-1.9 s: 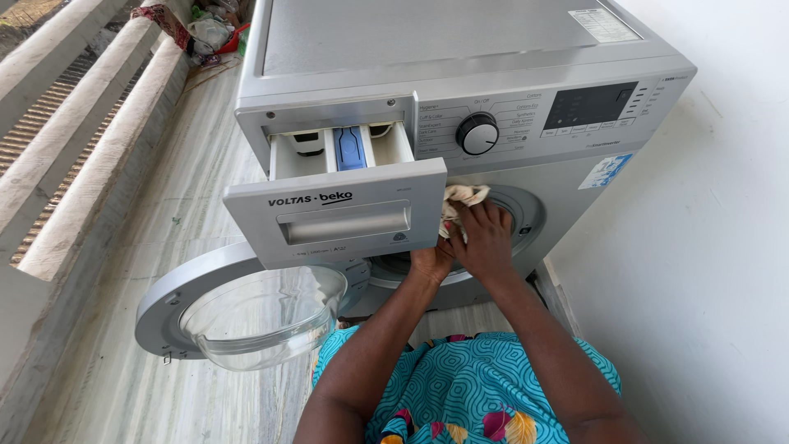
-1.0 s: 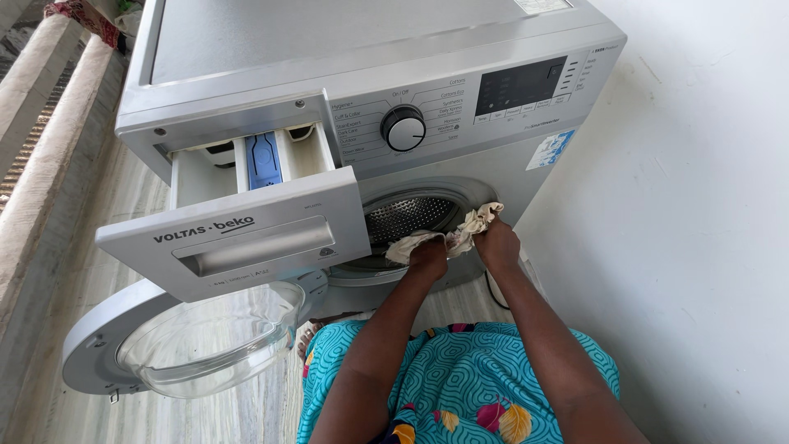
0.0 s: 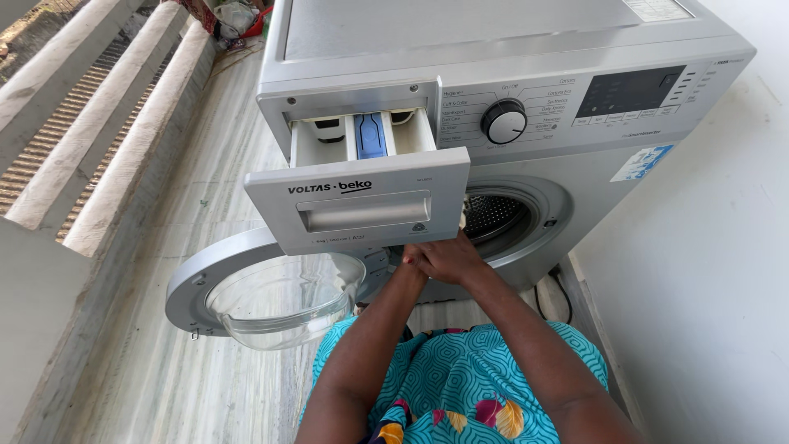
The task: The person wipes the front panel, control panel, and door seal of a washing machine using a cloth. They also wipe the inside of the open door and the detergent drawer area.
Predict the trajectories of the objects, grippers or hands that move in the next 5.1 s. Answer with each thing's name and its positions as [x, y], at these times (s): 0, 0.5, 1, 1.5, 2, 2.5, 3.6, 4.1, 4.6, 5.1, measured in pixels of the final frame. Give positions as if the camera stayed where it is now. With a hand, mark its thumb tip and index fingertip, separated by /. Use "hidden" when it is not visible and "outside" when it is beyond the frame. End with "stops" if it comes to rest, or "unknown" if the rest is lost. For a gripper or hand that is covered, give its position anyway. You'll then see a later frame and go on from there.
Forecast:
cream floral cloth: [464, 212] [482, 197] [539, 223] [481, 254] [424, 261] [458, 266] [475, 197] [475, 197] [536, 223] [530, 203]
left hand: [417, 211]/[436, 204] [449, 208]/[464, 201] [531, 221]/[525, 206] [488, 279]/[476, 246] [416, 289]/[421, 267] [447, 281]/[445, 255] [445, 210]/[465, 199] [468, 209]/[479, 198] [529, 247]/[528, 224] [509, 218]/[511, 204]
right hand: [409, 261]/[413, 241] [447, 233]/[456, 202] [539, 230]/[541, 223] [514, 244]/[494, 254] [434, 244]/[409, 255] [462, 248]/[445, 245] [441, 245]/[440, 222] [472, 215]/[464, 197] [547, 234]/[562, 213] [520, 214]/[546, 194]

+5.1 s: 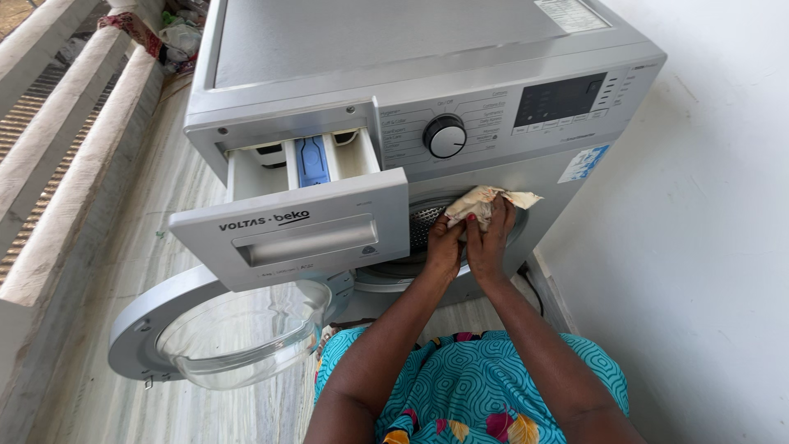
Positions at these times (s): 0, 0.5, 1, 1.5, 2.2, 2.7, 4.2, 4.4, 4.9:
cream floral cloth: [483, 205] [467, 205] [453, 205] [500, 223] [516, 178] [466, 178] [481, 252] [488, 251] [500, 218]
left hand: [466, 221]/[467, 207] [370, 251]/[391, 228] [435, 217]/[453, 209] [491, 236]/[491, 211] [478, 251]/[478, 218] [431, 246]/[415, 204] [475, 238]/[470, 227] [472, 238]/[471, 227] [443, 231]/[438, 222]
right hand: [474, 216]/[496, 195] [360, 278]/[367, 262] [429, 239]/[444, 235] [494, 234]/[511, 218] [529, 196]/[532, 175] [435, 207]/[449, 174] [500, 251]/[494, 254] [509, 244]/[509, 250] [465, 213]/[505, 204]

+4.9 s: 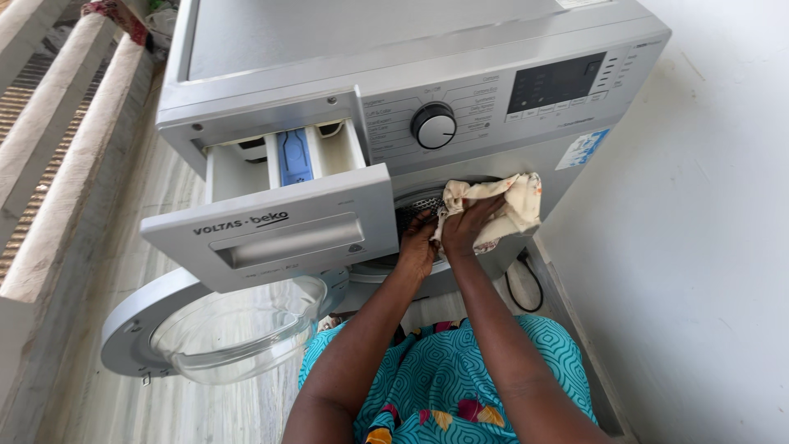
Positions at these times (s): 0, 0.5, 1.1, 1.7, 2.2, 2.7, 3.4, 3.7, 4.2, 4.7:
cream floral cloth: [496, 205] [436, 242] [458, 201] [484, 221] [494, 199] [487, 224] [365, 285] [413, 265] [457, 242] [485, 216]
left hand: [437, 220]/[432, 210] [366, 256]/[391, 240] [443, 211]/[453, 201] [442, 225]/[456, 216] [451, 202]/[456, 193] [475, 233]/[468, 216] [402, 269]/[396, 265] [409, 258]/[408, 248] [459, 252]/[456, 233] [469, 217]/[467, 199]
right hand: [459, 201]/[500, 191] [368, 247]/[372, 237] [455, 211]/[458, 195] [469, 235]/[485, 215] [497, 209]/[504, 189] [485, 234]/[504, 217] [359, 300]/[359, 297] [387, 279]/[386, 280] [471, 245]/[465, 245] [486, 226]/[486, 223]

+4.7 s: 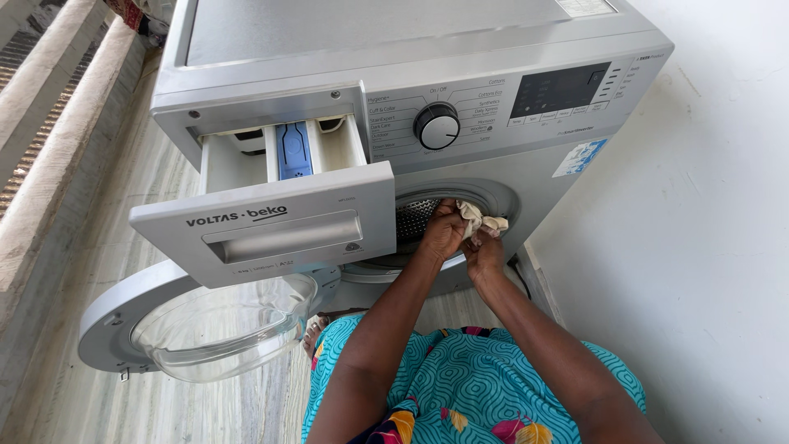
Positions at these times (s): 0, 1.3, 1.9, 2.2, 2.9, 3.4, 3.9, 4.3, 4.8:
cream floral cloth: [478, 220] hidden [428, 237] [436, 227] [455, 205] [445, 215] [470, 214] [421, 236] [471, 222]
left hand: [463, 220]/[462, 202] [351, 251]/[351, 249] [356, 247]/[359, 245] [364, 247]/[361, 248] [366, 240]/[375, 236] [428, 208]/[437, 195] [456, 198]/[471, 193] [443, 240]/[431, 225] [458, 197]/[463, 191]
right hand: [479, 230]/[479, 227] [351, 259]/[351, 249] [432, 248]/[438, 235] [396, 259]/[404, 241] [465, 186]/[453, 174] [462, 205]/[452, 202] [538, 209]/[532, 206] [550, 200]/[566, 191] [547, 197]/[566, 187]

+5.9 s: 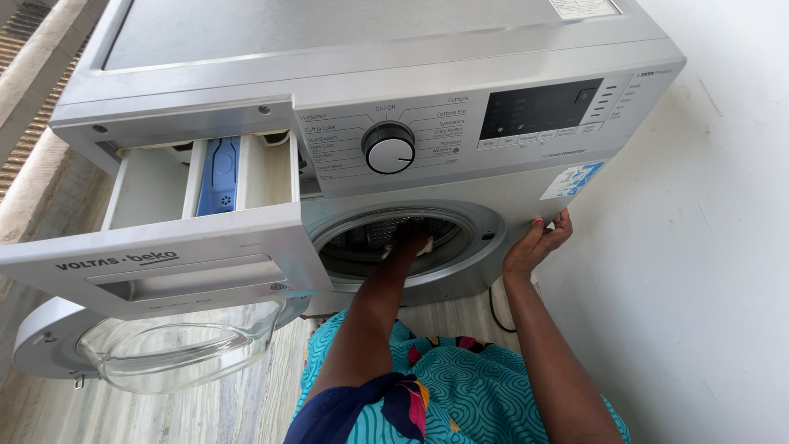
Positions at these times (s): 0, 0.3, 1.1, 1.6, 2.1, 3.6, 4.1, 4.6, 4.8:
cream floral cloth: [419, 245] [411, 248] [388, 254] hidden hidden hidden hidden [456, 230] [483, 212]
left hand: [430, 232]/[417, 231] [466, 202]/[457, 198] [384, 247]/[374, 232] [355, 240]/[342, 228] [422, 217]/[412, 205] [435, 233]/[426, 230] [357, 171]/[374, 154] [437, 233]/[450, 220] [476, 241]/[479, 221]
right hand: [538, 222]/[557, 209] [539, 223]/[559, 209] [468, 249]/[471, 235] [418, 296]/[416, 265] [418, 304]/[412, 269] [413, 306]/[411, 276] [427, 321]/[419, 297] [450, 260]/[468, 228] [518, 216]/[519, 219]

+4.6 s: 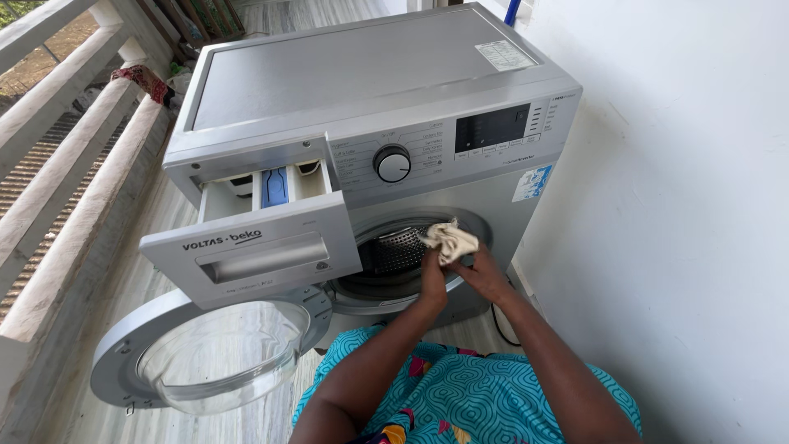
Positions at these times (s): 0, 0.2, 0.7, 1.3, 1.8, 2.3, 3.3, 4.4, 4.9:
cream floral cloth: [450, 241] [469, 218] [480, 221] [434, 228] [545, 187] [445, 197] [474, 230] [414, 222] [456, 225]
left hand: [435, 244]/[444, 233] [466, 242]/[466, 226] [462, 243]/[457, 224] [413, 243]/[430, 239] [447, 239]/[449, 225] [427, 232]/[429, 220] [469, 248]/[473, 229] [427, 268]/[432, 254] [455, 252]/[446, 229]
right hand: [448, 262]/[459, 235] [496, 216]/[498, 220] [530, 187]/[540, 186] [416, 254]/[399, 237] [546, 192]/[566, 178] [423, 223]/[417, 206] [488, 228]/[468, 229] [406, 250]/[404, 227] [458, 238]/[464, 220]

